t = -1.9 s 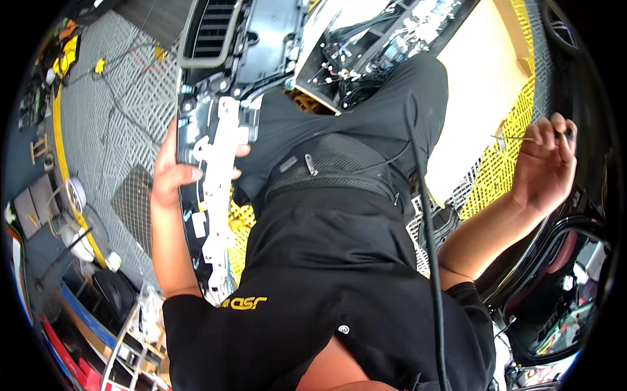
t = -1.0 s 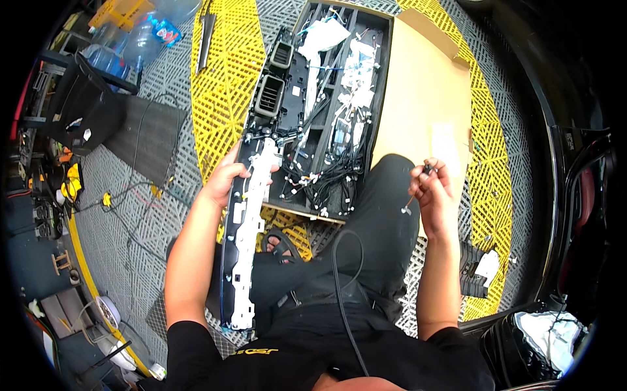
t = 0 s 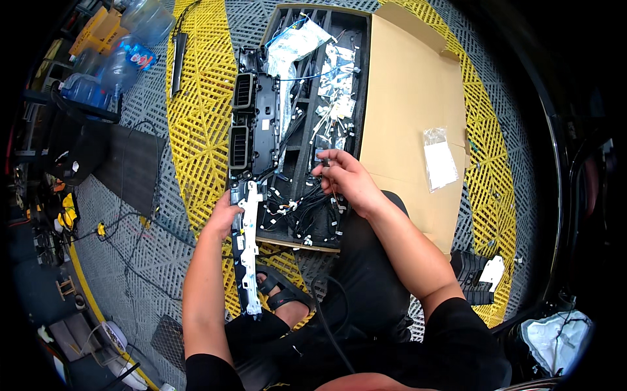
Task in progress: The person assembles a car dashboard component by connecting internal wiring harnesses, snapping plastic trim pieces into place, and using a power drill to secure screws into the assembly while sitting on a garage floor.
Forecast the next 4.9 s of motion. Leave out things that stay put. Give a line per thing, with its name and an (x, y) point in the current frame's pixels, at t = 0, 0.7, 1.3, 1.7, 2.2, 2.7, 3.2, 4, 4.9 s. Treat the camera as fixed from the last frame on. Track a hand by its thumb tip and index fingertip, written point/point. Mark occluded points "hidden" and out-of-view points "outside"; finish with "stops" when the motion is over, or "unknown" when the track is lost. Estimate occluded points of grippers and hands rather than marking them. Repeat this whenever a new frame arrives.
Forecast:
small black connector with thin wire: (324, 163) (326, 162) (336, 165) (339, 169) (336, 170) stops
right hand: (325, 169)/(318, 157) (327, 169)/(322, 158) (337, 170)/(331, 161) (340, 173)/(335, 165) (336, 174)/(334, 167) (331, 178)/(335, 171) (328, 178)/(333, 170) (327, 182)/(331, 175) (331, 176)/(331, 170)

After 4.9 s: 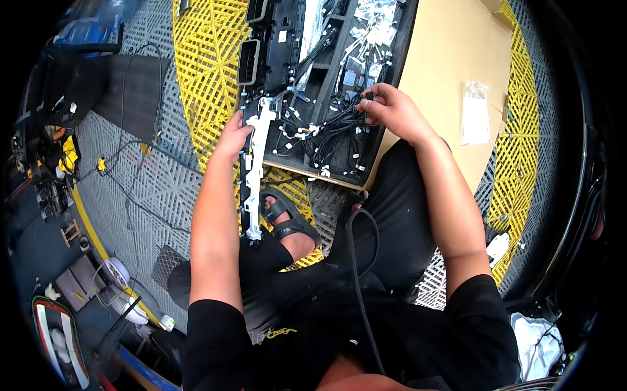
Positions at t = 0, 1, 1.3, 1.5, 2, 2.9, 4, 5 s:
long dashboard air-vent panel: (261, 92) (277, 89) (315, 85) (327, 85) (367, 91) (352, 88) stops
small black connector with thin wire: (367, 97) (373, 97) (382, 101) (386, 103) (388, 102) (395, 109) hidden hidden
curved bubble-wrapped trim piece: (315, 15) (315, 15) (315, 15) (315, 15) (315, 15) (312, 6) (323, 26) (228, 36)
left hand: (252, 127)/(251, 111) (274, 123)/(270, 107) (311, 116)/(308, 98) (322, 113)/(318, 94) (351, 118)/(347, 101) (314, 64)/(300, 58) (337, 116)/(337, 91) (207, 48)/(208, 28)
right hand: (364, 103)/(364, 97) (369, 100)/(366, 96) (380, 100)/(376, 97) (385, 101)/(382, 98) (387, 103)/(385, 101) (390, 113)/(388, 107) (335, 47)/(326, 46) (296, 98)/(307, 77)

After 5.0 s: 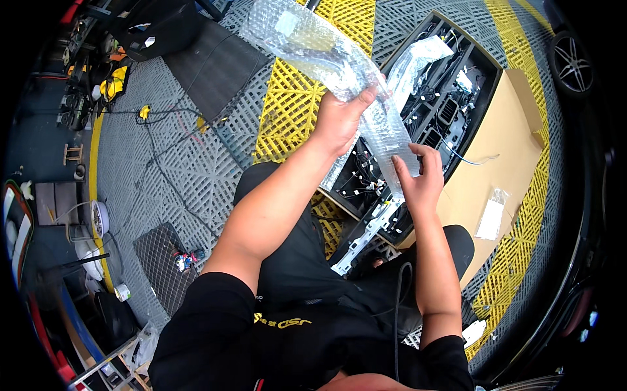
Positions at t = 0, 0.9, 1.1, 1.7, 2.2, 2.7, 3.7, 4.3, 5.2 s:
curved bubble-wrapped trim piece: (348, 76) (353, 75) (361, 78) (368, 100) (496, 142) (496, 151) (495, 165) (503, 202) (507, 205)
curved bubble-wrapped trim piece: (409, 66) (409, 66) (409, 66) (409, 66) (402, 82) (424, 80) (489, 148) (493, 191) (498, 191)
thin black trim strip with wiring: hidden hidden hidden hidden hidden hidden (415, 62) (418, 58) (423, 50)
left hand: (373, 90)/(375, 74) (381, 96)/(377, 80) (377, 91)/(376, 78) (364, 87)/(374, 71) (379, 124)/(370, 109) (407, 134)/(400, 114) (425, 156)/(426, 141) (404, 99)/(402, 92) (393, 70)/(390, 65)
right hand: (397, 159)/(412, 148) (389, 164)/(396, 160) (389, 165)/(389, 166) (393, 167)/(389, 169) (480, 158)/(471, 156) (482, 171)/(474, 167) (485, 170)/(489, 165) (483, 227)/(492, 224) (487, 229)/(495, 227)

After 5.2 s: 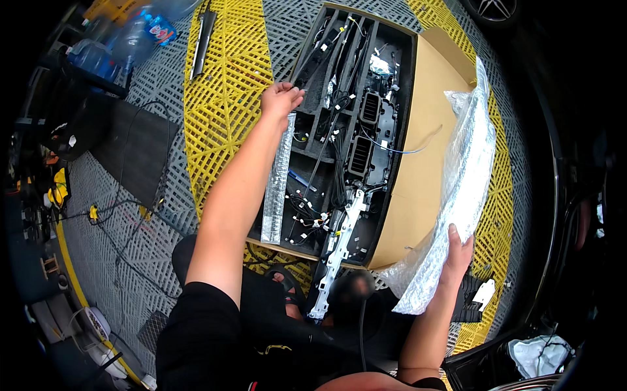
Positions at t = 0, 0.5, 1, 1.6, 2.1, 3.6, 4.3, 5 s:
curved bubble-wrapped trim piece: (465, 191) (455, 193) (466, 199) (459, 198) (409, 162) (338, 140) stops
curved bubble-wrapped trim piece: (451, 176) (440, 180) (450, 182) (445, 184) (394, 149) (320, 131) stops
straight bubble-wrapped strip: (277, 178) (277, 178) (277, 178) (277, 178) (277, 178) (303, 186) (295, 225) (295, 225)
thin black trim strip with wiring: (316, 57) (313, 68) (313, 68) (318, 69) (315, 90) hidden hidden hidden
short curved black and chrome trim piece: hidden hidden hidden hidden hidden hidden (290, 122) (330, 158)
left hand: (295, 89)/(290, 85) (291, 106)/(289, 100) (290, 106)/(287, 99) (311, 112)/(305, 98) (411, 215)/(396, 173) (293, 138)/(287, 129) (283, 119)/(276, 112) (303, 168)/(297, 155)
right hand: (451, 226)/(460, 213) (444, 215)/(449, 202) (453, 220)/(453, 206) (444, 222)/(451, 207) (400, 187)/(403, 187) (398, 192)/(390, 195) (394, 201)/(389, 202) (356, 187)/(354, 179)

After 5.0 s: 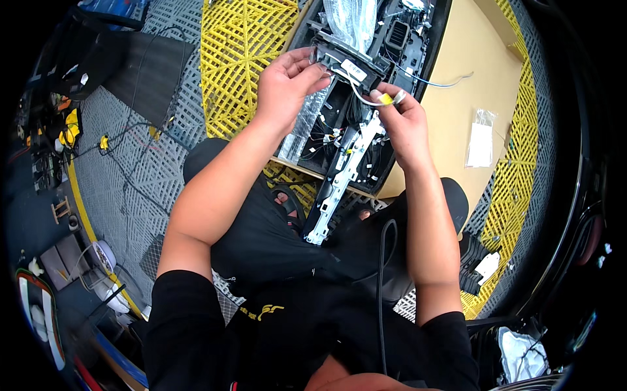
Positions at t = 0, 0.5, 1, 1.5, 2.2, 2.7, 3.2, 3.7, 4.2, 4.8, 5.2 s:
short curved black and chrome trim piece: (348, 61) (356, 71) (351, 72) (352, 71) (354, 70) (352, 69) (355, 84) (357, 92) (305, 70) hidden hidden
left hand: (318, 66)/(314, 56) (315, 66)/(327, 63) unknown
right hand: (374, 94)/(374, 89) (382, 100)/(382, 93) (378, 99)/(379, 93) (384, 100)/(381, 92) (383, 98)/(382, 91) (383, 98)/(383, 89) (397, 97)/(393, 82) (390, 95)/(394, 80) (400, 94)/(400, 87) (395, 88)/(391, 83) (369, 92)/(376, 86)

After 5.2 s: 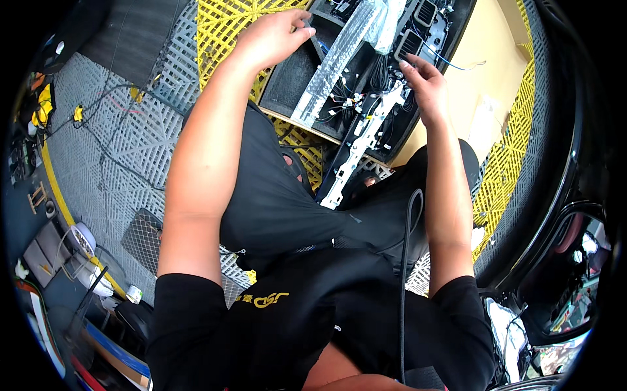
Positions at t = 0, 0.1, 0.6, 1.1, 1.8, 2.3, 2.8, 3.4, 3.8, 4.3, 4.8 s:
long dashboard air-vent panel: (401, 74) (401, 74) (401, 74) (399, 77) (407, 79) (421, 80) (457, 82) (446, 83) (446, 76) (414, 72) (368, 48)
small coiled black cable: hidden hidden hidden hidden hidden hidden (416, 55) (386, 59) (348, 13) hidden hidden
left hand: (309, 35)/(302, 18) (311, 28)/(303, 11) (316, 16)/(307, 1) (311, 19)/(303, 5) (316, 22)/(309, 7) (321, 22)/(314, 6) (326, 22)/(318, 6) (391, 72)/(406, 50) (370, 33)/outside outside outside
right hand: (401, 64)/(405, 58) (407, 65)/(409, 64) (386, 107)/(390, 113) (370, 108)/(375, 112) (377, 111)/(375, 114) (385, 113)/(386, 114) (405, 114)/(411, 112) (396, 118)/(411, 112) (396, 116)/(410, 110) (356, 134)/(370, 122) (432, 86)/(441, 76)

